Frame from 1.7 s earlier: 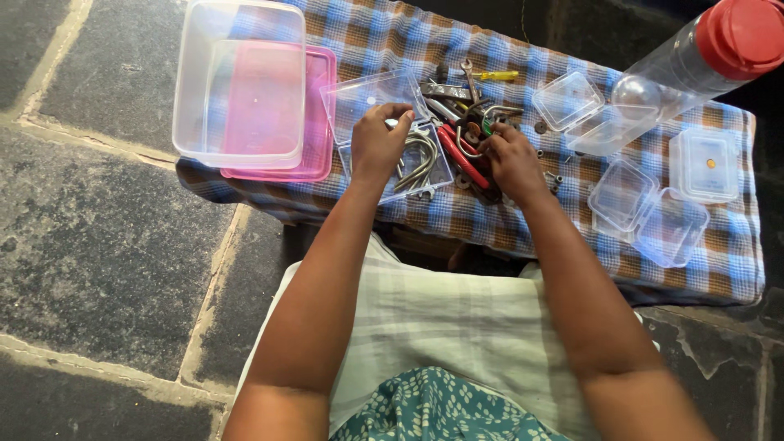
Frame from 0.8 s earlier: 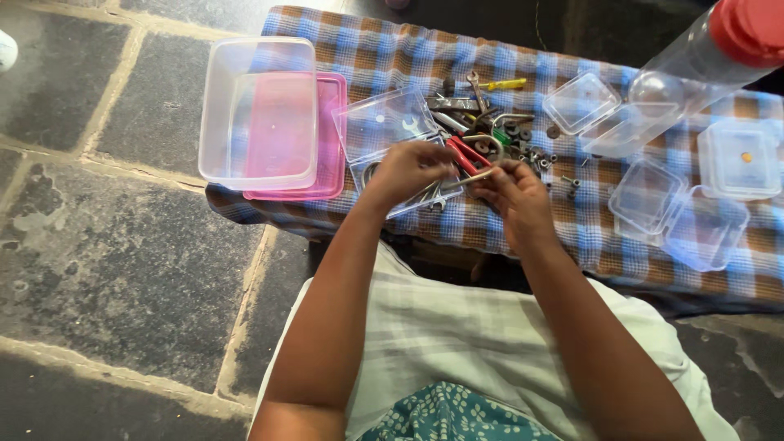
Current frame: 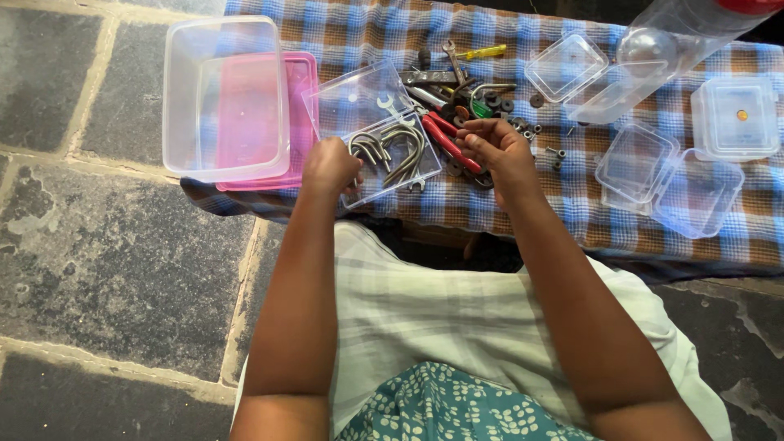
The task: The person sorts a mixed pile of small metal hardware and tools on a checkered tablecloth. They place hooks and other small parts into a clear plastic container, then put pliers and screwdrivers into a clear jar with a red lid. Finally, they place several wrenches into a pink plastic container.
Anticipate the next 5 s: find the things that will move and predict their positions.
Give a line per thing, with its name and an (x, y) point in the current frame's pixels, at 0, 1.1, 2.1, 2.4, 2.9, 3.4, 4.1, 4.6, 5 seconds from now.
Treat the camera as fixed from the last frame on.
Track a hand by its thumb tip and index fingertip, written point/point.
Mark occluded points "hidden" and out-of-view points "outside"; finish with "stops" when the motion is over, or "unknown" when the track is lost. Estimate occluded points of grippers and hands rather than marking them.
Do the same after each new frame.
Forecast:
silver metal hook: (488, 88) (472, 81) (425, 125) (400, 140) (401, 138) hidden hidden hidden hidden
dark rusty metal hook: hidden hidden hidden hidden hidden (481, 74) (464, 99) (373, 115) (378, 131)
left hand: (362, 161)/(357, 174) (377, 147)/(370, 143) (413, 172)/(411, 161) (378, 177)/(379, 168) (392, 150)/(385, 146) (399, 143)/(386, 139) (441, 132)/(446, 106) (362, 138)/(353, 138) (363, 153)/(342, 148)
right hand: (470, 137)/(468, 126) (498, 89)/(487, 67) (429, 145)/(431, 142) (435, 133)/(431, 126) (483, 103)/(468, 73) (502, 74)/(504, 64) (500, 125)/(494, 115) (481, 123)/(472, 116) (482, 124)/(472, 117)

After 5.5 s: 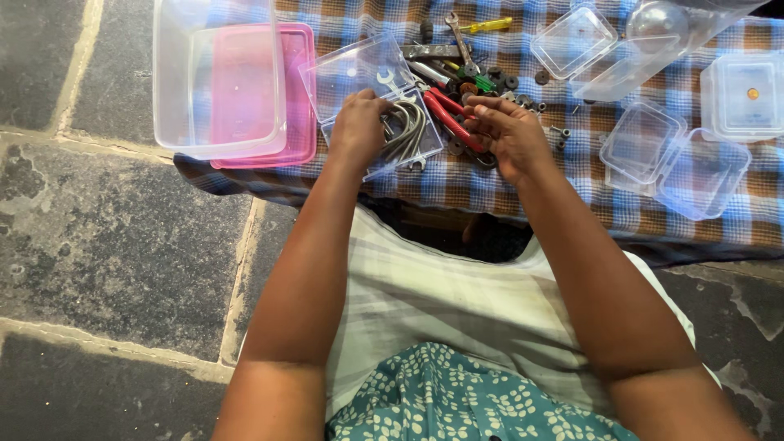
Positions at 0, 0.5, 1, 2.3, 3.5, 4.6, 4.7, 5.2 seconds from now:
left hand: (370, 121)/(390, 104) (360, 134)/(380, 110) (352, 133)/(358, 115) (354, 119)/(358, 111) (329, 97)/(286, 75) (378, 182)/(358, 108) (373, 187)/(359, 107) (363, 195)/(365, 105)
right hand: (480, 108)/(471, 101) (440, 140)/(427, 116) (409, 166)/(406, 134) (419, 154)/(410, 138) (442, 137)/(435, 95) (428, 140)/(419, 102) (421, 156)/(411, 118) (425, 163)/(410, 128)

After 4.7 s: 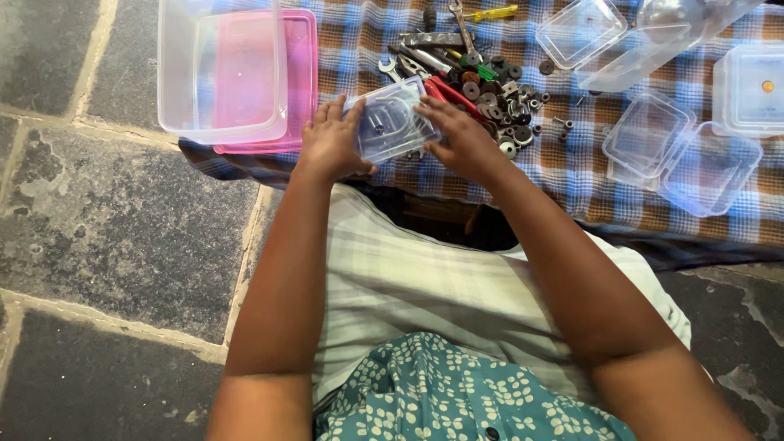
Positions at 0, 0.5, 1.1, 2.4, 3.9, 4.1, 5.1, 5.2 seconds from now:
clear rectangular hinged box: (391, 121) (392, 123) (391, 123) (386, 91) (365, 14) stops
clear flip-lid container: (601, 44) (601, 44) (601, 44) (601, 44) (610, 39) (606, 45) (367, 66) (357, 65)
left hand: (374, 177)/(361, 94) (364, 186)/(368, 93) (363, 182)/(370, 97) (385, 148)/(352, 84) (399, 86)/(404, 65) (403, 65)/(416, 62) (323, 24)/(339, 20) (307, 19)/(327, 19)
right hand: (424, 146)/(414, 106) (428, 153)/(413, 117) (432, 150)/(416, 118) (449, 134)/(450, 99) (613, 66)/(631, 39) (605, 91)/(612, 71) (464, 115)/(468, 97) (483, 110)/(488, 92)

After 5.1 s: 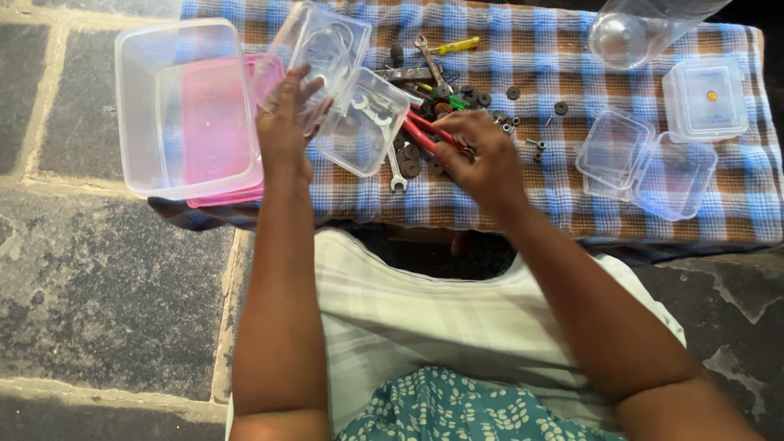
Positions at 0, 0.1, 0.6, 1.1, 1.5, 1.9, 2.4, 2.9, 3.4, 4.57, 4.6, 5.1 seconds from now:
clear flip-lid container: (337, 108) (327, 108) (318, 131) (332, 143) (372, 142) (388, 140) (387, 134) (393, 156) stops
tall clear plastic jar: (643, 25) (643, 25) (643, 25) (643, 25) (643, 25) (643, 25) (639, 23) (501, 103) (477, 168) (406, 68) (411, 71) (441, 113)
red jar lid: outside outside outside outside outside outside outside (590, 52) (570, 119) (633, 109) stops
red-handled pliers: (426, 131) (426, 131) (414, 124) (467, 102) (509, 114) (510, 125) (510, 125) (510, 125) hidden (504, 117) (505, 117) (546, 69)
left hand: (291, 75)/(306, 68) (275, 71)/(295, 68) (280, 90)/(296, 90) (301, 86)/(269, 84) (369, 101)/(357, 102) (373, 98)/(362, 92) (396, 99)/(382, 85) (487, 188)/(453, 70) (457, 214)/(454, 117) (398, 157)/(354, 54) (398, 160)/(353, 57) (423, 188)/(405, 78)
right hand: (436, 151)/(439, 133) (454, 143)/(457, 125) (429, 142)/(441, 133) (513, 94)/(504, 111) (547, 108)/(539, 127) (615, 49)/(674, 13) (631, 10)/outside (546, 118)/(576, 58) (541, 132)/(534, 94) (505, 151)/(518, 134) (507, 148)/(519, 134) (590, 91)/(573, 92)

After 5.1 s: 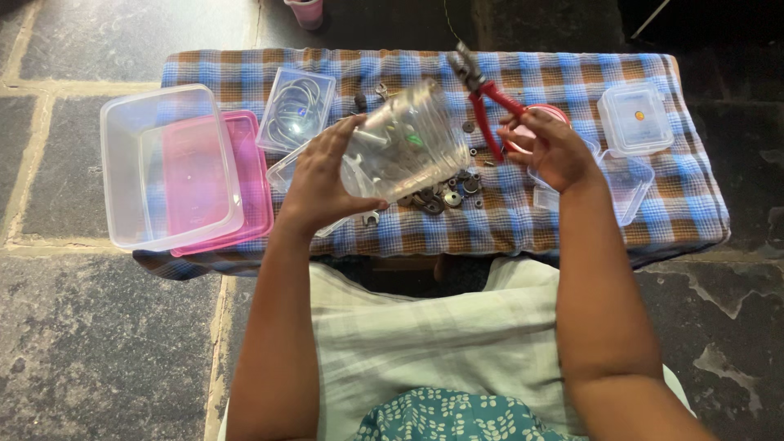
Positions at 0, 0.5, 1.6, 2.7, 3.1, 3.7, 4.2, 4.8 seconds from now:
tall clear plastic jar: (398, 145) (422, 160) (382, 116) (438, 131) (444, 155) (431, 166) (338, 108) (336, 122)
red-handled pliers: (486, 100) (494, 161) (393, 74) (462, 134) (473, 144) (435, 184) (319, 125) (301, 111)
left hand: (386, 215)/(359, 117) (405, 221)/(395, 125) (376, 191)/(339, 101) (422, 213)/(381, 111) (443, 232)/(406, 125) (420, 229)/(400, 129) (352, 175)/(294, 89) (342, 179)/(288, 94)
right hand: (528, 116)/(514, 118) (539, 164)/(528, 165) (610, 99)/(580, 102) (519, 157)/(518, 94) (475, 182)/(499, 109) (462, 166)/(462, 151) (489, 117)/(485, 110) (426, 113)/(427, 102)

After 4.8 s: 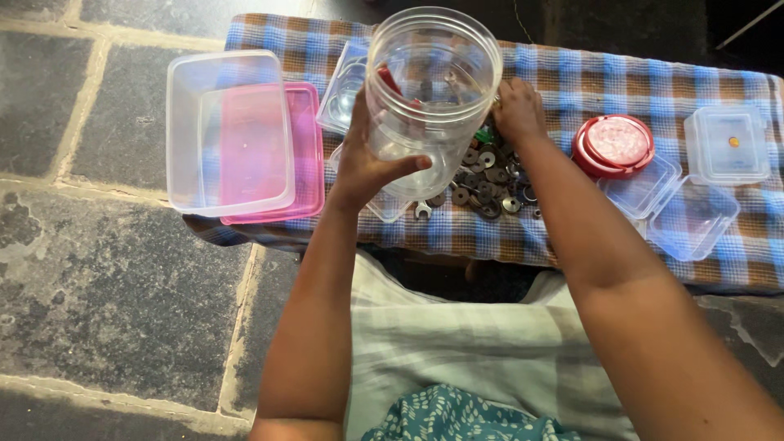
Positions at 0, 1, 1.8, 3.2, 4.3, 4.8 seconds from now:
tall clear plastic jar: (426, 108) (481, 130) (425, 97) (478, 113) (490, 122) (493, 125)
red-handled pliers: (397, 93) (494, 151) (458, 91) (501, 126) (508, 142) (521, 148)
small yellow screwdriver: hidden (519, 141) (466, 114) (501, 138) (516, 145) (517, 143)
green-handled screwdriver: (483, 135) (483, 135) (480, 131) (716, 57) (557, 94) (514, 122)
left hand: (428, 170)/(380, 72) (473, 203)/(442, 92) (439, 161)/(372, 66) (475, 188)/(427, 79) (488, 197)/(444, 86) (493, 199)/(456, 88)
right hand: (496, 105)/(499, 93) (529, 139)/(538, 118) (491, 135)/(494, 128) outside (543, 107)/(567, 83) (506, 140)/(518, 109)

